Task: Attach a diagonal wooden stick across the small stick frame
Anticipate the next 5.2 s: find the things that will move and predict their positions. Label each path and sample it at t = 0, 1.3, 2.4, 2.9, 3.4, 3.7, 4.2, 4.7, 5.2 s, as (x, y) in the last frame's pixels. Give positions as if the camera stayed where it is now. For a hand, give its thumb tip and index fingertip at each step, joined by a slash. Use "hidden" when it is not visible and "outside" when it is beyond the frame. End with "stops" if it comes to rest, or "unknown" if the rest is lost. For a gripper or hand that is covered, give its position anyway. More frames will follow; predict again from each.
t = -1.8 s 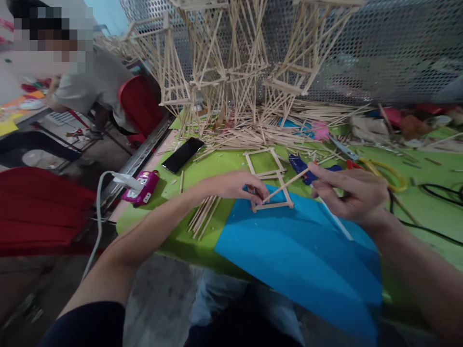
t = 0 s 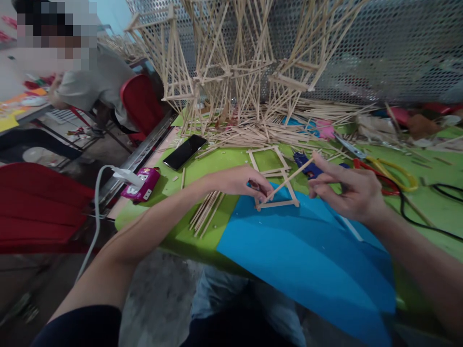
thin wooden stick: (288, 180) (289, 183) (288, 183) (288, 184) (288, 184) (288, 183) (286, 182) (278, 184) (277, 185)
left hand: (270, 202)/(271, 205) (239, 212)/(236, 214) (237, 203)/(235, 207) (239, 203)/(237, 207) (264, 188)/(268, 192) (268, 200)/(272, 202) (267, 198)/(270, 200) (244, 149)/(247, 159) (241, 143)/(249, 145)
right hand: (315, 182)/(313, 153) (285, 183)/(287, 186) (284, 185)/(285, 187) (283, 184)/(284, 186) (283, 184)/(284, 185) (284, 183)/(283, 184) (288, 191)/(296, 161) (287, 193)/(298, 158) (288, 192)/(300, 159)

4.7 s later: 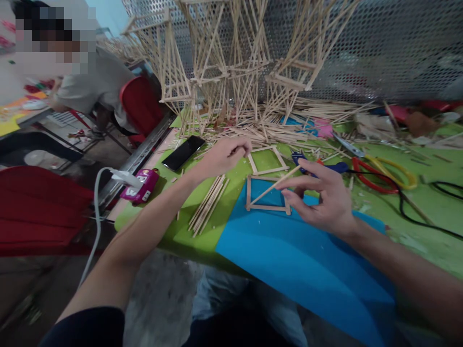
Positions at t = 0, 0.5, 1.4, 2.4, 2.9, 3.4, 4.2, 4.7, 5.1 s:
thin wooden stick: (276, 184) (274, 185) (271, 184) (271, 186) (277, 183) (287, 182) stops
small square stick frame: (268, 194) (267, 194) (265, 195) (264, 195) (270, 193) (277, 191) stops
left hand: (241, 149)/(245, 159) (238, 144)/(246, 145) (240, 149)/(257, 137) (249, 184)/(254, 183) (252, 207)/(255, 206) (264, 207)/(266, 209) (256, 150)/(255, 151) (265, 171)/(270, 165) (261, 199)/(264, 204)
right hand: (285, 193)/(294, 158) (286, 192)/(296, 159) (285, 193)/(286, 167) (285, 193)/(279, 177) (290, 191)/(293, 160) (279, 192)/(278, 175) (279, 190)/(307, 143) (278, 190)/(305, 143) (278, 191)/(310, 142)

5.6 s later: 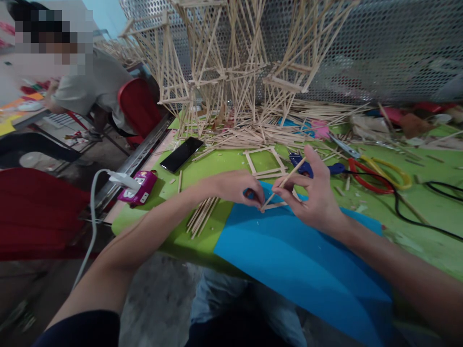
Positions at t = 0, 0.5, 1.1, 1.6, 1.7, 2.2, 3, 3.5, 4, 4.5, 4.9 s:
left hand: (260, 208)/(263, 211) (259, 160)/(258, 162) (255, 153)/(260, 152) (260, 166)/(260, 161) (264, 176)/(260, 168) (266, 195)/(266, 178) (267, 195)/(267, 176) (267, 191)/(266, 178) (265, 197)/(264, 190) (269, 203)/(270, 201) (269, 203)/(270, 204)
right hand: (277, 191)/(306, 142) (275, 191)/(301, 143) (277, 192)/(301, 145) (275, 192)/(305, 143) (275, 191)/(295, 150) (274, 195)/(272, 191) (276, 192)/(276, 196) (272, 194)/(273, 188) (278, 190)/(269, 183) (279, 193)/(282, 189) (264, 214)/(268, 209)

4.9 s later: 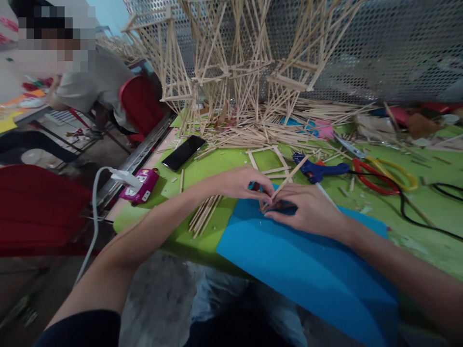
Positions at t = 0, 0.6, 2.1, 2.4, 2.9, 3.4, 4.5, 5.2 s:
left hand: (272, 203)/(273, 204) (273, 204)/(273, 205) (278, 197)/(274, 194) (281, 204)/(279, 191) (286, 198)/(282, 195) (198, 103)/(205, 110) (264, 202)/(265, 204) (264, 202)/(266, 204)
right hand: (267, 214)/(271, 209) (290, 185)/(289, 186) (288, 183)/(285, 186) (287, 185)/(281, 178) (282, 189)/(278, 178) (290, 183)/(284, 179) (281, 190)/(278, 199) (278, 192)/(272, 200)

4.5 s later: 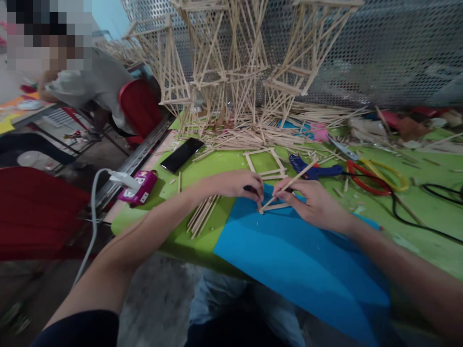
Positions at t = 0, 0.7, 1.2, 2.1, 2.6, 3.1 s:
right hand: (277, 191)/(274, 200) (274, 193)/(269, 201) (273, 193)/(270, 197) (292, 186)/(301, 157) (297, 188)/(296, 162) (298, 185)/(291, 162)

